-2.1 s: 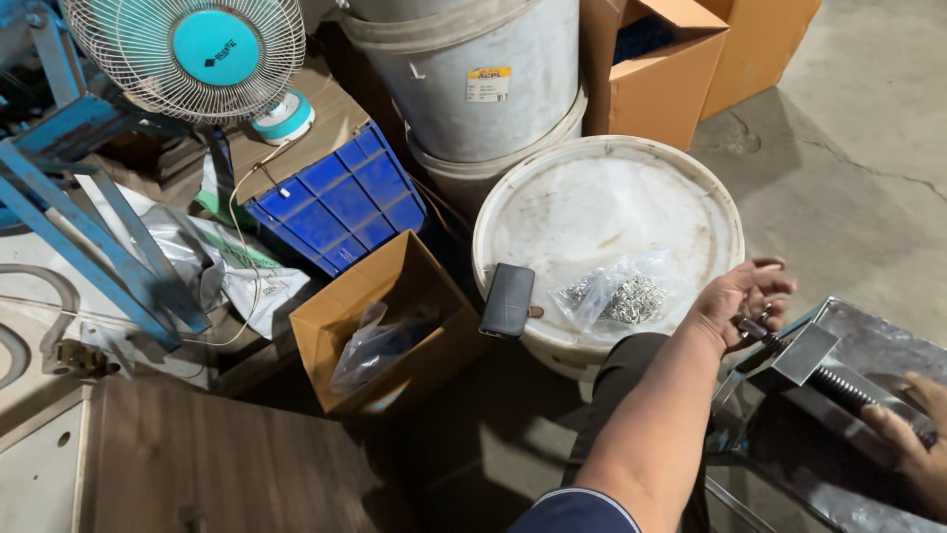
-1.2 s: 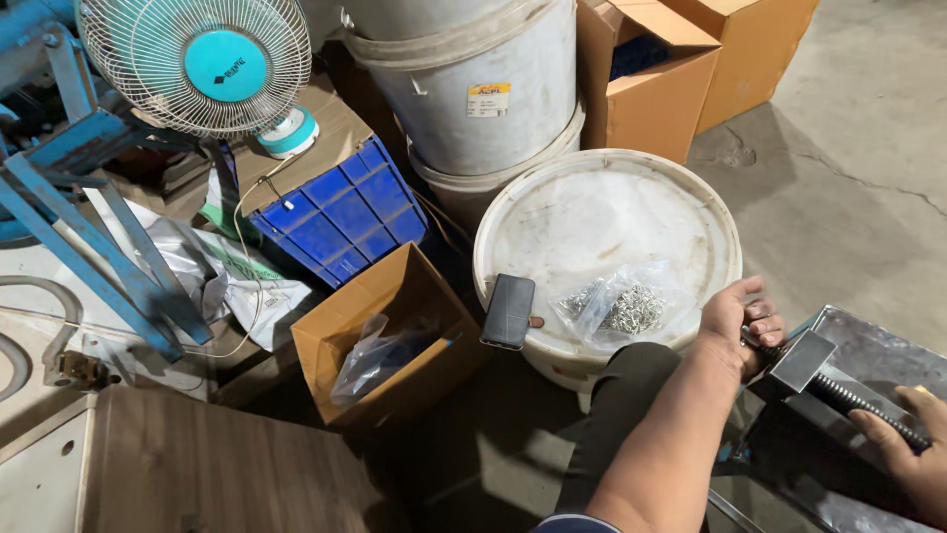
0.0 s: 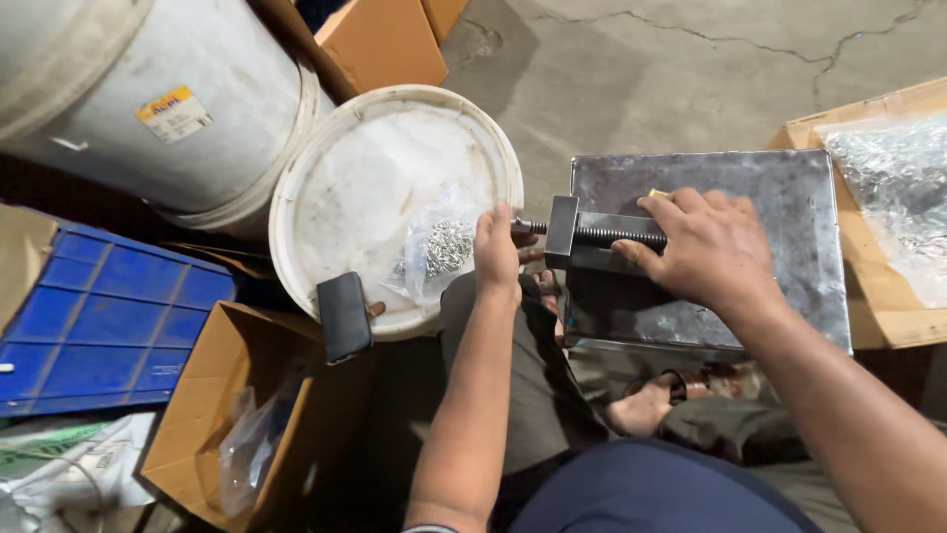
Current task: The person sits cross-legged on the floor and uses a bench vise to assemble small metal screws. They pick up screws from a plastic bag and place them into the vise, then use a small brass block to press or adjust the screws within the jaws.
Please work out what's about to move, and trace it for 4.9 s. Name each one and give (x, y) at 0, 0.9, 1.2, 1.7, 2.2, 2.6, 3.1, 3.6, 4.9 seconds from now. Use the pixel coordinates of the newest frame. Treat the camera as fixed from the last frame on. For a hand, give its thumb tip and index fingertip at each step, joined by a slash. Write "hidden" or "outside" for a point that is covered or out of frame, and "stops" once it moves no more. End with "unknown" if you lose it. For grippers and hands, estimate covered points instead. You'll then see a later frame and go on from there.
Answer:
small bunch of silver screws: hidden (713, 248) (713, 248) (713, 248) (713, 248) (715, 256) (700, 320) (698, 319) (477, 285)
left hand: (503, 204)/(518, 212) (514, 258)/(509, 245) (512, 239)/(507, 224) (527, 237)/(506, 218) (605, 312)/(614, 307) (676, 290)/(719, 304) (681, 290)/(728, 303) (697, 295)/(710, 305) (468, 264)/(482, 275)
right hand: (622, 249)/(649, 199) (761, 262)/(780, 227) (744, 285)/(770, 244) (741, 318)/(755, 284) (721, 316)/(772, 231) (698, 308)/(727, 208) (701, 358)/(723, 270) (769, 347)/(803, 300) (723, 326)/(741, 321)

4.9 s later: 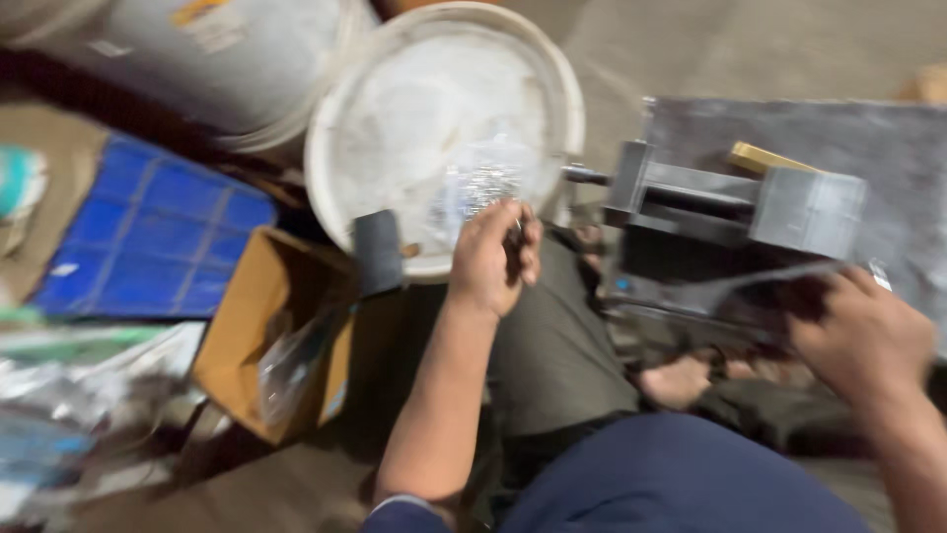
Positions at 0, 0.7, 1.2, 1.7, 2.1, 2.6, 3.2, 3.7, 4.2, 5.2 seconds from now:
small bunch of silver screws: (516, 232) (482, 194) hidden hidden hidden hidden hidden hidden hidden hidden
small silver screw: hidden hidden hidden (799, 318) (784, 291) (782, 291) (808, 177) (803, 178) stops
left hand: (510, 208)/(523, 222) (487, 165)/(486, 186) (693, 283)/(690, 269) (795, 301)/(791, 323) (774, 276)/(769, 297) (768, 271)/(763, 298) (790, 286)/(794, 297) (790, 292)/(789, 303) (785, 297)/(795, 300) unknown
right hand: (786, 302)/(808, 298) (831, 293)/(838, 300) (860, 308)/(848, 322) (816, 315)/(808, 312) (798, 297)/(793, 285) (790, 303)/(787, 288) (819, 185)/(831, 176) (820, 196)/(825, 178) (909, 261)/(918, 249) unknown

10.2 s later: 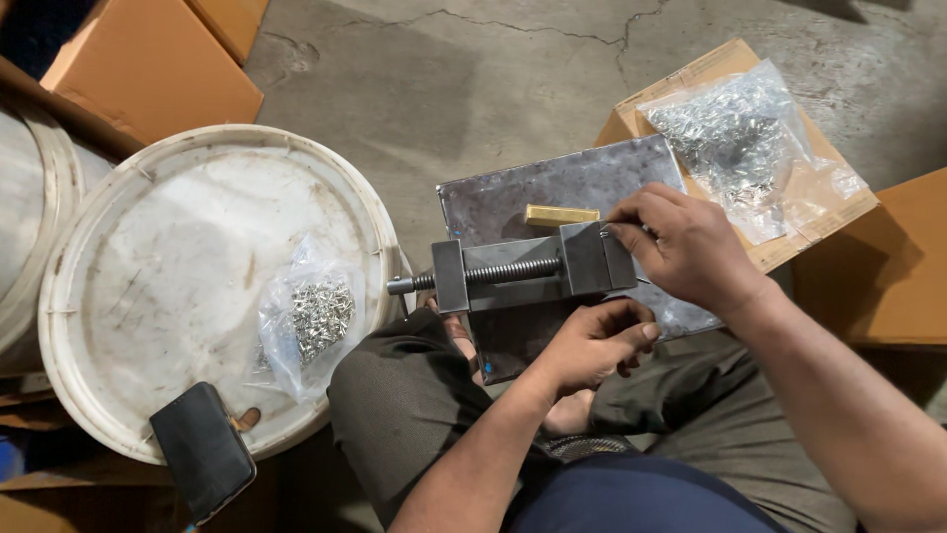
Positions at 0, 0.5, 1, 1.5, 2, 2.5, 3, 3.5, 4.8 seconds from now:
small silver screw: (642, 280) (642, 280) (638, 281) (649, 296) (643, 315) (648, 318) (648, 320) (645, 289) (609, 228)
left hand: (654, 329)/(655, 334) (652, 331)/(652, 335) (653, 347)/(648, 352) (643, 307)/(649, 321) (637, 316)/(639, 336) (641, 316)/(634, 341) (641, 324)/(647, 332) (641, 321)/(642, 332) (653, 332)/(651, 327)
right hand: (614, 229)/(618, 218) (653, 230)/(653, 219) (643, 285)/(641, 275) (660, 298)/(652, 294) (653, 321)/(642, 315) (654, 329)/(647, 316) (659, 321)/(655, 316) (658, 296)/(656, 285) (619, 224)/(620, 216)

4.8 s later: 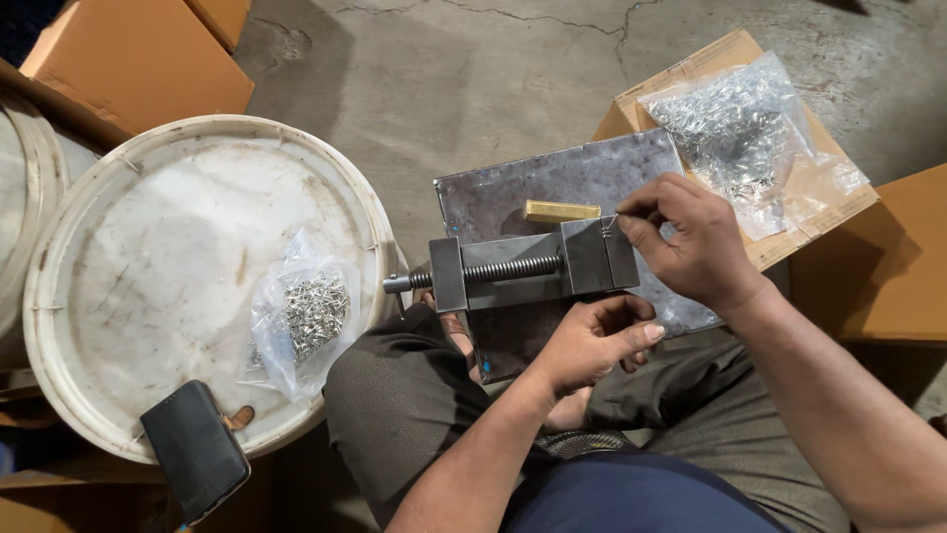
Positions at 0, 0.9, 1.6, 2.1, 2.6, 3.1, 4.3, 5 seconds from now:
handful of silver screws: hidden hidden hidden hidden (774, 184) (749, 174) (817, 186) (670, 257)
left hand: (657, 330)/(654, 324) (659, 332)/(656, 325) (661, 332)/(658, 325) (639, 350)/(626, 330) (625, 352)/(612, 340) (578, 318)/(565, 306) (638, 354)/(623, 337) (648, 337)/(630, 326)
right hand: (624, 220)/(625, 212) (621, 231)/(625, 224) (620, 231)/(623, 224) (698, 230)/(698, 220) (759, 175)/(790, 154) (729, 172)/(746, 150) (839, 146)/(828, 153) (669, 238)/(668, 248)

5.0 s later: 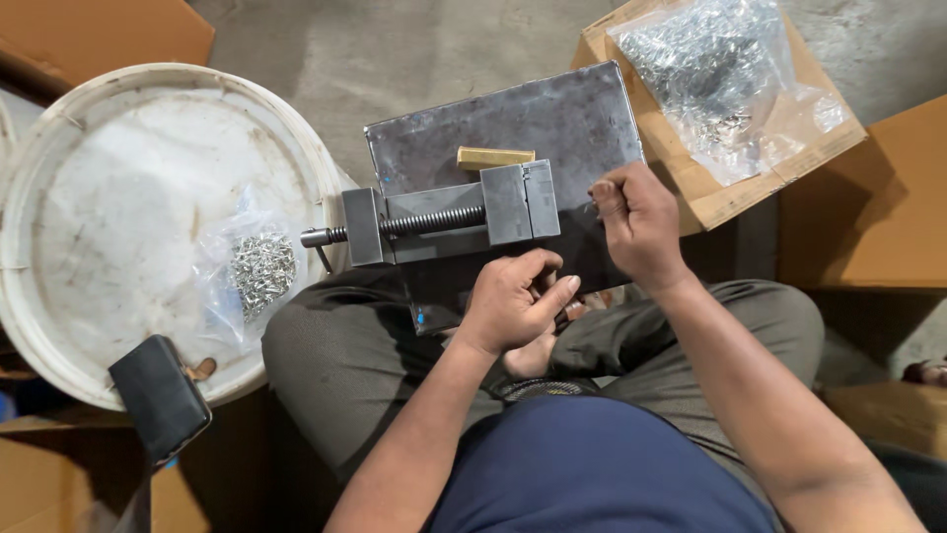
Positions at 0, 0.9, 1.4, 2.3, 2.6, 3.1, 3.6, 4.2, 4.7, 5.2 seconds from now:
vise screw with sliding handle: (315, 238) (315, 238) (337, 235) (290, 240) stops
handful of silver screws: (604, 200) (598, 211) (594, 211) stops
small silver screw: hidden hidden hidden hidden hidden (607, 201) (598, 201) (575, 243) (563, 253) (557, 191)
left hand: (574, 283)/(560, 272) (294, 243)/(245, 242) (320, 209)/(325, 211) (345, 305)/(291, 293) (557, 289)/(551, 285) (586, 280)/(573, 266) (575, 284)/(569, 263) (569, 267)/(559, 242) (557, 264)/(559, 261) (552, 261)/(555, 266)
right hand: (600, 180)/(602, 190) (581, 220)/(579, 196) (545, 243)/(548, 202) (618, 236)/(622, 210) (593, 217)/(593, 205) (614, 207)/(617, 199) (602, 207)/(606, 200) (590, 240)/(590, 233) (578, 257)/(569, 243) (573, 198)/(566, 187)

